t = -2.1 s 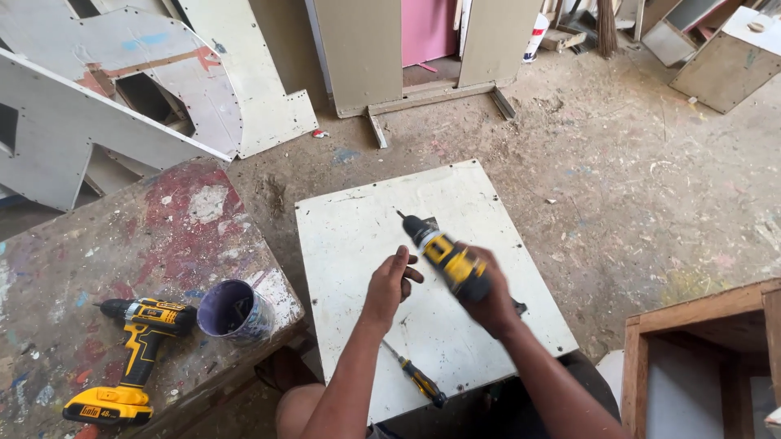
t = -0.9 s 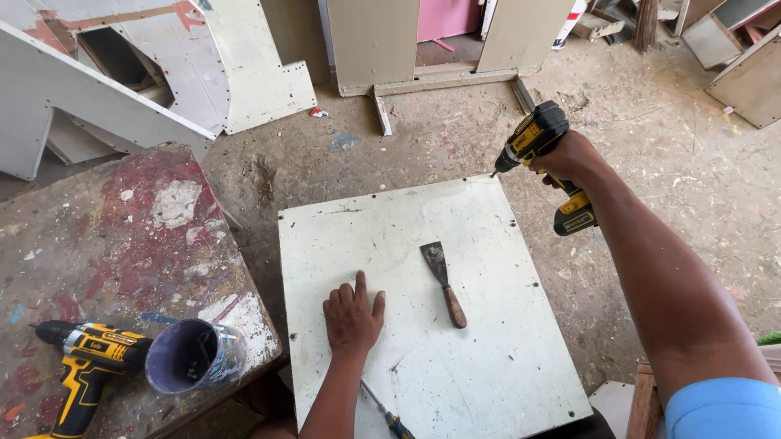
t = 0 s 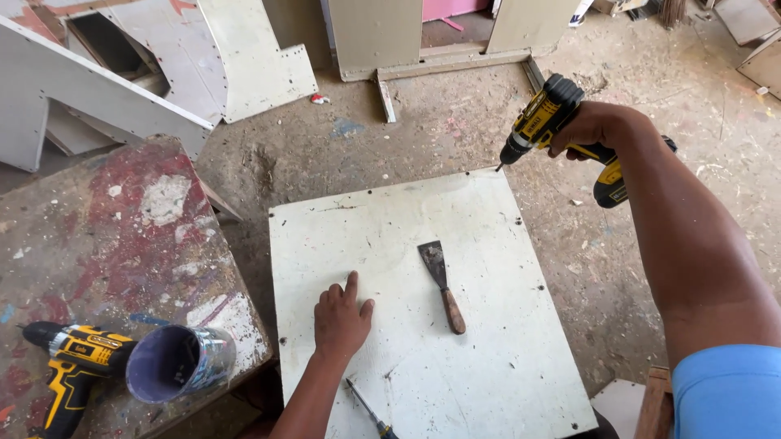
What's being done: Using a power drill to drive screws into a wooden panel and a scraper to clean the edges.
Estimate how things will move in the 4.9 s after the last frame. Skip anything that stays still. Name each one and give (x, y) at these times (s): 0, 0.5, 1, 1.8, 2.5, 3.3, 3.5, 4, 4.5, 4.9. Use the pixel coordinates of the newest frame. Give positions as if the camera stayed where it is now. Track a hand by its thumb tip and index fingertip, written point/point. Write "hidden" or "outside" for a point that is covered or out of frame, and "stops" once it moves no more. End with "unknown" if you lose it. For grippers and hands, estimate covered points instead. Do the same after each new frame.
yellow and black DeWalt cordless drill: (560, 126) (554, 122) (550, 125) (544, 121) (545, 119) stops
left hand: (370, 301)/(352, 273) (369, 305)/(350, 276) (383, 314)/(366, 292) (398, 302)/(385, 284) (404, 305)/(391, 285) (404, 305)/(391, 288) (398, 302)/(384, 283) stops
right hand: (555, 153)/(551, 144) (553, 152)/(546, 143) (550, 153)/(539, 144) (526, 148)/(535, 125) (545, 150)/(542, 141) stops

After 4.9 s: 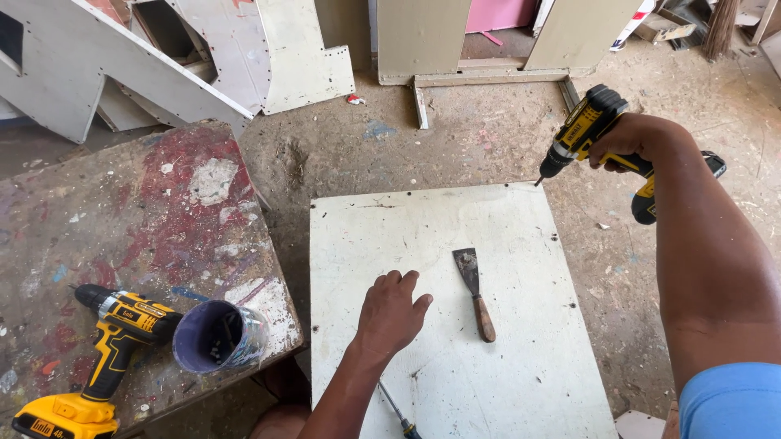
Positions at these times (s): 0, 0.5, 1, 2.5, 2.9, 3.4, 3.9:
yellow and black DeWalt cordless drill: (600, 134) (601, 138) (603, 141) (560, 197) (602, 183) (455, 340) (456, 327)
left hand: (426, 298)/(414, 279) (427, 297)/(415, 277) (426, 297)/(414, 277) (421, 293)/(410, 276) (419, 283)/(405, 271) (400, 273)/(393, 260) (402, 279)/(394, 268)
right hand: (593, 163)/(591, 158) (594, 167)/(593, 161) (597, 171)/(596, 163) (543, 211)/(542, 195) (579, 207)/(576, 191) (444, 332)/(439, 331) (523, 247)/(524, 245)

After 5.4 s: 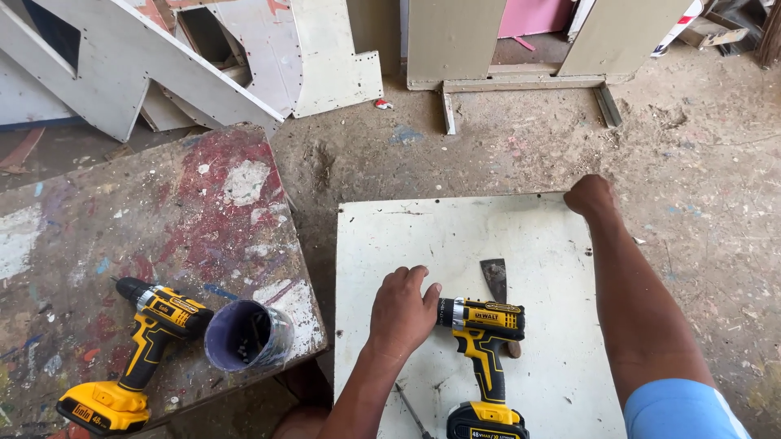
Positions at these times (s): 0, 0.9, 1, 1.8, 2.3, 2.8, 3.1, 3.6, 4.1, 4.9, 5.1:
metal scraper with wooden handle: (498, 290) (498, 290) (498, 290) (498, 290) (498, 290) (498, 290) (498, 290) (498, 290) (498, 290) (597, 244) (610, 225)
small dark screws: hidden (428, 285) (427, 285) (425, 288) (425, 285) (432, 286) (432, 285) (433, 288) (442, 295) (431, 288) (435, 285)
left hand: (434, 284)/(424, 274) (407, 254)/(434, 259) (407, 254)/(434, 258) (411, 257)/(434, 262) (410, 255)/(434, 260) (415, 253)/(438, 259) (416, 253)/(439, 259) (418, 256)/(440, 259) (426, 267)/(447, 270) (426, 271)/(439, 264) (430, 271)/(443, 265)
right hand: (570, 197)/(588, 195) (565, 198)/(568, 194) (569, 191)/(588, 191) (566, 196)/(578, 200) (562, 194)/(580, 201) (560, 198)/(565, 195) (562, 198)/(565, 192) (576, 184)/(574, 179) (476, 252)/(477, 242) (582, 214)/(589, 218) (590, 197)/(595, 204)

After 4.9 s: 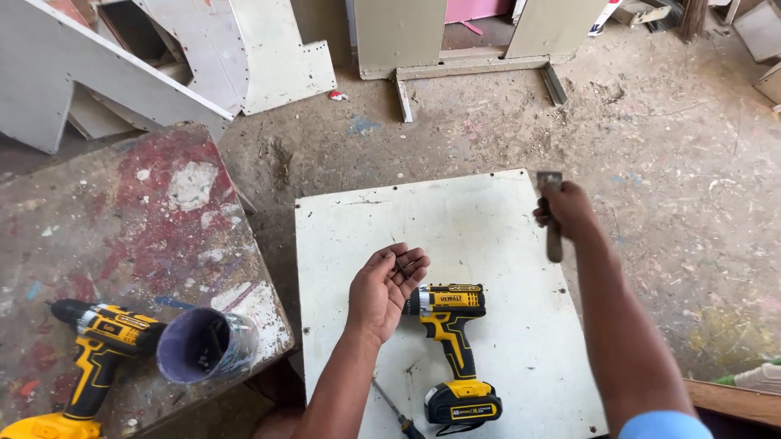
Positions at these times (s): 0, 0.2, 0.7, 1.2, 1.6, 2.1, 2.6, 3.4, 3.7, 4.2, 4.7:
metal scraper with wooden handle: (553, 215) (563, 195) (550, 190) (554, 182) hidden hidden hidden (553, 191) (575, 148) (547, 205) (534, 197)
small dark screws: (398, 271) (401, 267) (401, 276) (397, 305) (414, 318) (424, 322) (426, 320) (436, 312) (431, 318) (430, 322) hidden
left hand: (391, 255)/(403, 247) (394, 255)/(407, 247) (396, 260)/(411, 254) (389, 291)/(408, 287) (403, 303)/(425, 301) (416, 305)/(435, 303) (421, 304)/(440, 303) (429, 295)/(449, 295) (424, 301)/(443, 301) stops
right hand: (537, 187)/(544, 191) (543, 170)/(549, 177) (533, 175)/(532, 188) (528, 174)/(533, 181) (519, 162)/(530, 171) (533, 173)/(539, 173) (543, 181)/(537, 176) (526, 170)/(530, 181) (538, 175)/(533, 175) (527, 173)/(529, 181) (540, 167)/(543, 178)

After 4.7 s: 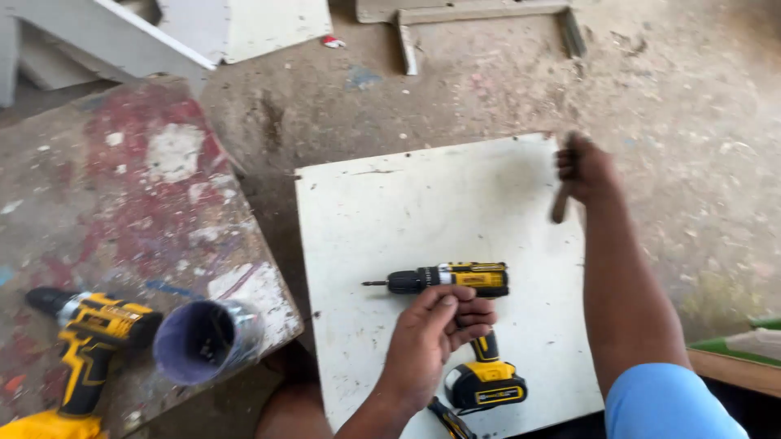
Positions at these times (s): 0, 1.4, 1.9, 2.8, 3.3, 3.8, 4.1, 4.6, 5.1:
yellow and black DeWalt cordless drill: (473, 296) (473, 296) (473, 296) (473, 296) (513, 326) (557, 333) (548, 338) (550, 339) (558, 364)
metal scraper with wooden handle: (565, 183) (514, 229) stops
small dark screws: hidden (464, 312) (460, 308) (437, 281) hidden hidden hidden hidden hidden
left hand: (451, 307)/(477, 306) (458, 293)/(479, 290) (454, 286)/(474, 285) (424, 270)/(440, 259) (397, 254)/(395, 249) (412, 249)/(412, 248) (416, 250)/(413, 250) (422, 249)/(418, 249) (440, 257)/(438, 253)
right hand: (570, 147)/(573, 160) (555, 154)/(548, 146) (552, 149)/(551, 148) (479, 327)/(493, 343) (490, 343)/(499, 323) (535, 350)/(540, 330) (522, 356)/(528, 334) (524, 360)/(530, 336) (530, 380)/(531, 354)

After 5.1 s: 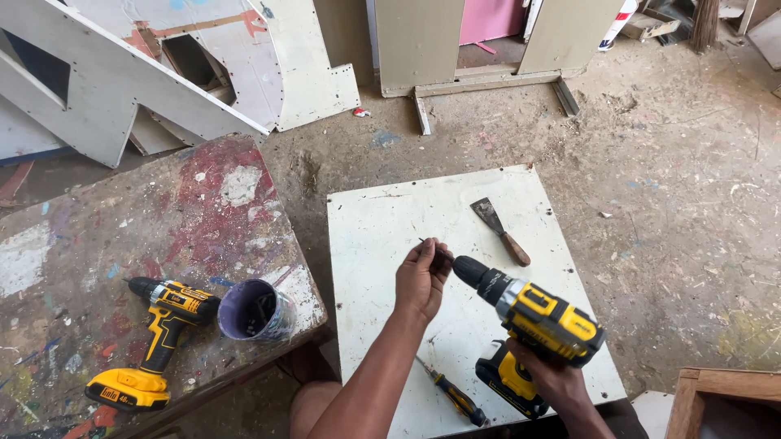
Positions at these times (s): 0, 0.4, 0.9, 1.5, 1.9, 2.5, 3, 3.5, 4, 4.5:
yellow and black DeWalt cordless drill: (537, 332) (522, 334) (622, 243) (609, 157) (603, 156) (598, 154) (585, 127) (582, 124) (577, 123) (576, 123)
left hand: (431, 242)/(431, 240) (430, 240)/(437, 241) (436, 249)/(413, 232) (429, 261)/(409, 246) stops
right hand: (514, 347)/(517, 329) (492, 347)/(491, 318) (581, 238)/(581, 252) (580, 173)/(591, 165) (577, 172)/(588, 165) (573, 170)/(584, 162) (580, 150)/(579, 142) (576, 149)/(576, 146) (574, 147)/(571, 146) (574, 147)/(567, 145)

